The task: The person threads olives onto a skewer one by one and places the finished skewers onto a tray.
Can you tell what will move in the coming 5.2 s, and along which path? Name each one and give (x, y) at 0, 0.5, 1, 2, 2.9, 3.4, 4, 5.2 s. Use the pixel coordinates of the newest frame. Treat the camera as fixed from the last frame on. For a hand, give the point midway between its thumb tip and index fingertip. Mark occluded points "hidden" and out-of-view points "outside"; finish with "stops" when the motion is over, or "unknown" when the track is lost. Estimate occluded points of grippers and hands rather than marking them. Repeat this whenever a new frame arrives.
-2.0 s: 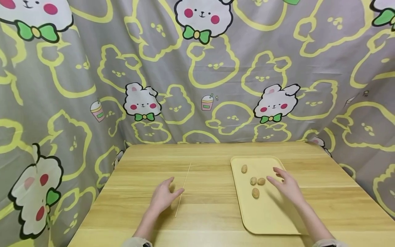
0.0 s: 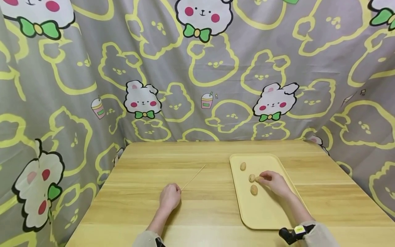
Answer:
thin wooden skewer: (186, 185) (188, 186) (193, 187) (199, 186) (210, 186) (210, 185) (213, 185) (221, 186)
tan olive: (259, 179) (259, 179) (259, 180) (252, 178) (243, 176) (240, 178) stops
left hand: (179, 194) (181, 194) (181, 196) (183, 194) (189, 194) (188, 193) (189, 193) (199, 194)
right hand: (261, 179) (261, 179) (261, 180) (254, 180) (244, 178) (241, 179) stops

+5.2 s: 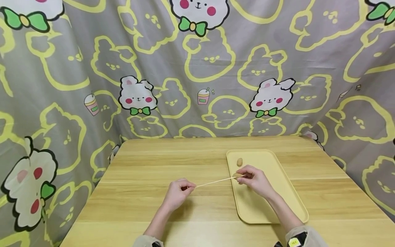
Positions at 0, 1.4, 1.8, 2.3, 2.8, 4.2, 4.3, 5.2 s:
thin wooden skewer: (217, 182) (218, 179) (220, 177) (221, 179) (221, 179) (222, 180) stops
tan olive: (237, 176) (238, 175) (238, 174) (236, 175) (233, 175) (224, 179) (224, 179) (221, 180)
left hand: (195, 190) (194, 186) (196, 185) (198, 186) (199, 186) (203, 187) stops
right hand: (238, 178) (241, 176) (242, 175) (238, 177) (235, 177) (228, 181) (228, 181) (224, 182)

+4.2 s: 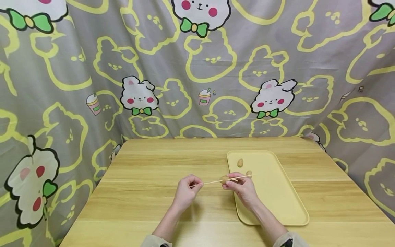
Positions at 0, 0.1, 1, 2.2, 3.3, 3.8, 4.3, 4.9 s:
tan olive: (224, 180) (224, 180) (221, 180) (219, 182) (219, 183) (218, 182) (211, 181) (210, 182)
right hand: (228, 182) (228, 182) (224, 182) (221, 184) (221, 184) (221, 184) (241, 177) (252, 184)

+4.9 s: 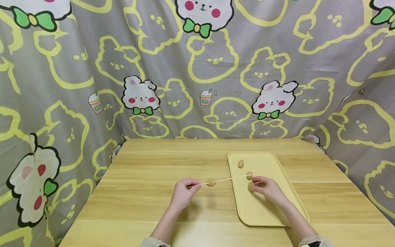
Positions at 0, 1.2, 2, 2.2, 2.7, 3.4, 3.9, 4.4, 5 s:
tan olive: (251, 187) (254, 181) (258, 177) (258, 177) (258, 178) (255, 177) (253, 176) (254, 175) (249, 174)
right hand: (253, 185) (254, 182) (258, 179) (258, 179) (258, 180) (256, 179) (254, 179) (254, 177) (253, 176)

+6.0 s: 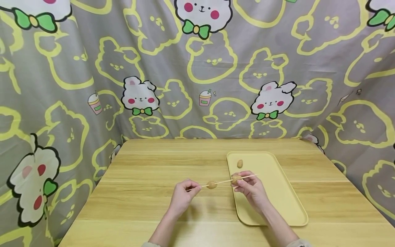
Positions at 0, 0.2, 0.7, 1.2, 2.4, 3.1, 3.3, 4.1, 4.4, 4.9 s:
thin wooden skewer: (222, 182) (222, 182) (223, 183) (224, 185) (215, 181) (209, 178) stops
tan olive: (212, 185) (211, 185) (212, 186) (214, 187) (205, 183) (197, 182) stops
tan olive: (236, 178) (234, 180) (231, 182) (228, 184) (217, 181) (209, 179) stops
left hand: (201, 190) (201, 190) (202, 190) (204, 191) (195, 188) (188, 188) stops
right hand: (240, 181) (238, 182) (233, 183) (231, 186) (243, 178) (258, 167) (256, 170) (248, 174) stops

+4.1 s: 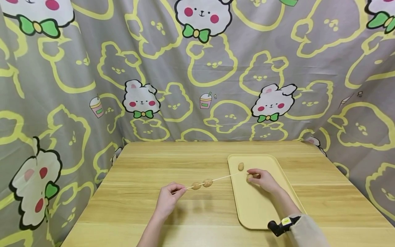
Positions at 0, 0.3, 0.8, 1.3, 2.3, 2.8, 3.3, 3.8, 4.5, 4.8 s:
tan olive: (207, 183) (207, 183) (207, 183) (210, 184) (210, 185) (211, 187) stops
tan olive: (249, 178) (250, 178) (252, 179) (252, 177) (246, 177) (243, 179) (242, 179) (240, 180) (238, 181) (236, 182)
right hand: (249, 177) (249, 179) (251, 178) (251, 178) (246, 177) (245, 181) (243, 181) (241, 181) (239, 182) (237, 184)

